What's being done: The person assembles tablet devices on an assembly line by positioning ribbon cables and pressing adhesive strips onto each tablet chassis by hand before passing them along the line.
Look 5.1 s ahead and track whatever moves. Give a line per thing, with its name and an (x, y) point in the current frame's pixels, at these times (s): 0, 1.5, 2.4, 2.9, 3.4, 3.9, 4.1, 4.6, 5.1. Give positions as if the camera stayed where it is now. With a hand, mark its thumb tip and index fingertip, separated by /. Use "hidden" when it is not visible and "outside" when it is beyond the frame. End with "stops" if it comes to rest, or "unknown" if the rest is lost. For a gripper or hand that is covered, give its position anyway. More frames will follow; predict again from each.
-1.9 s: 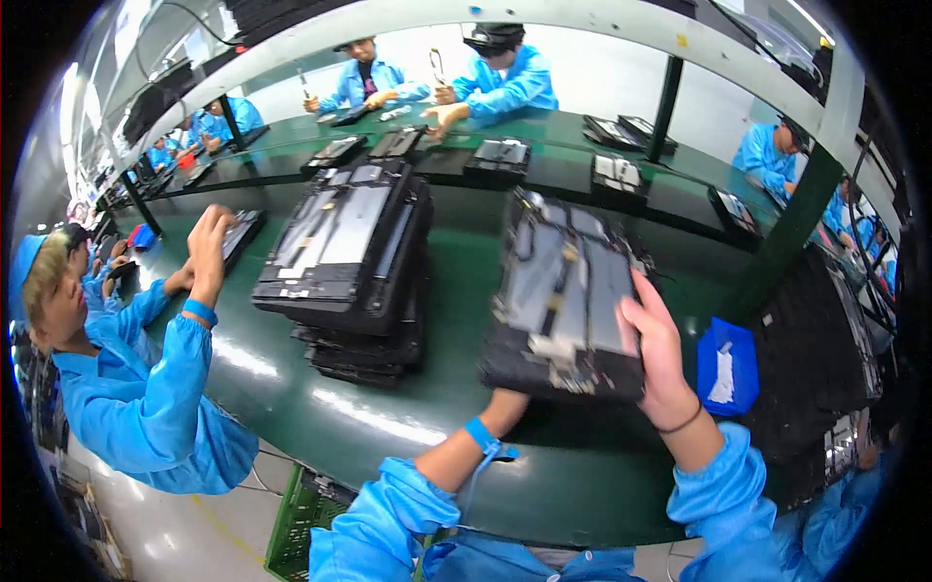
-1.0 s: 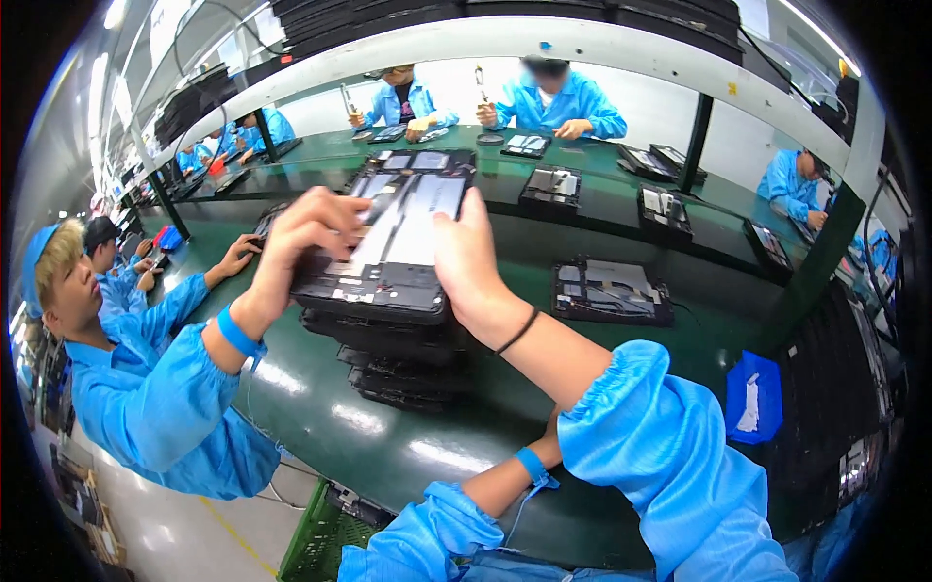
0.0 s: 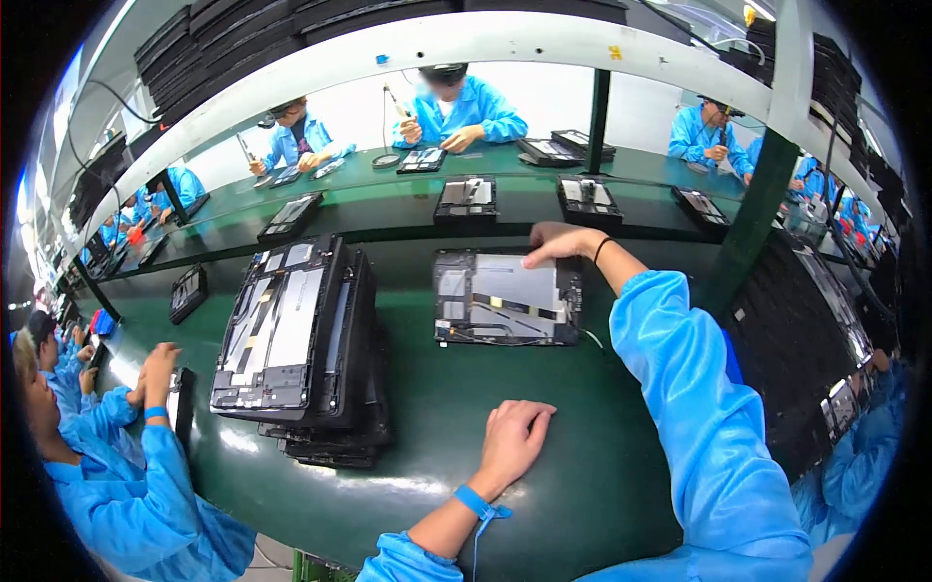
black tablet chassis with silver panel: (507, 298) (579, 442) (580, 446) (580, 447) (602, 441) (647, 439) (655, 439) (598, 450) (588, 445)
left hand: (548, 416)/(552, 413) (568, 515)/(576, 515) (576, 473)/(574, 467) (570, 461)/(568, 441) (558, 500)/(576, 491) (583, 490)/(592, 475) (586, 490)/(601, 488) (565, 534)/(587, 537) (600, 519)/(614, 523)
right hand: (528, 273)/(536, 260) (597, 502)/(595, 493) (613, 517)/(602, 501) (602, 502)/(590, 480) (584, 505)/(588, 497) (579, 493)/(582, 485) (587, 489)/(588, 482) (588, 492)/(592, 487) (667, 416)/(672, 418)

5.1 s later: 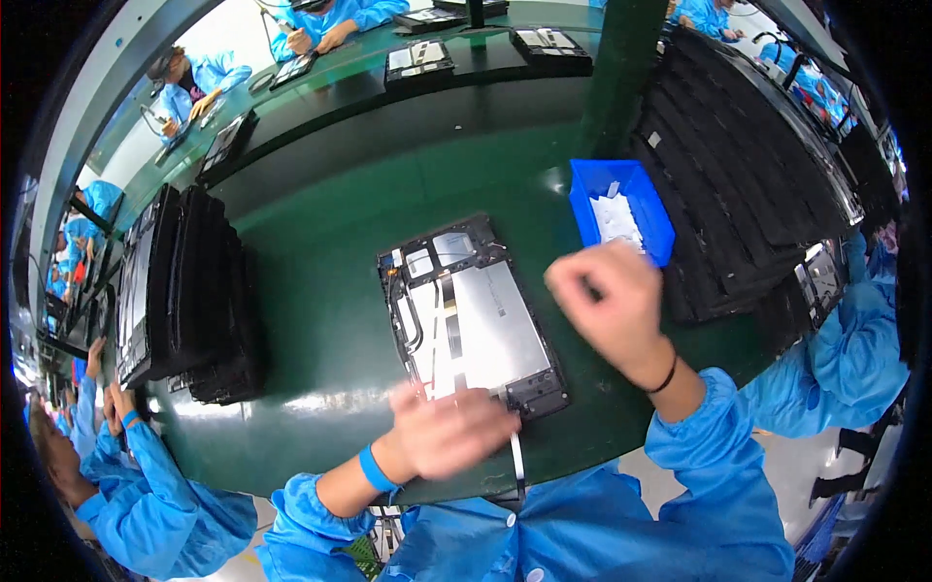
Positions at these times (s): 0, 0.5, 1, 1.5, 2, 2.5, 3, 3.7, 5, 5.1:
black tablet chassis with silver panel: (469, 323) (468, 333) (467, 332) (465, 330) (466, 329) (467, 332) (474, 332) (213, 237) (126, 276) (126, 276)
left hand: (493, 419)/(507, 426) (478, 342)/(479, 339) (481, 344)/(479, 339) (480, 346)/(478, 344) (481, 347)/(477, 343) (485, 349)/(481, 340) (410, 324)/(380, 298) (401, 282)/(419, 273) (492, 362)/(522, 320) (493, 364)/(522, 320)
right hand: (561, 276)/(567, 278) (569, 312)/(574, 310) (529, 405)/(521, 397) (521, 402)/(524, 398) (520, 405)/(525, 400) (520, 433)/(511, 407) (535, 326)/(537, 272) (286, 171)/(305, 136) (484, 392)/(478, 378) (484, 395)/(480, 380)

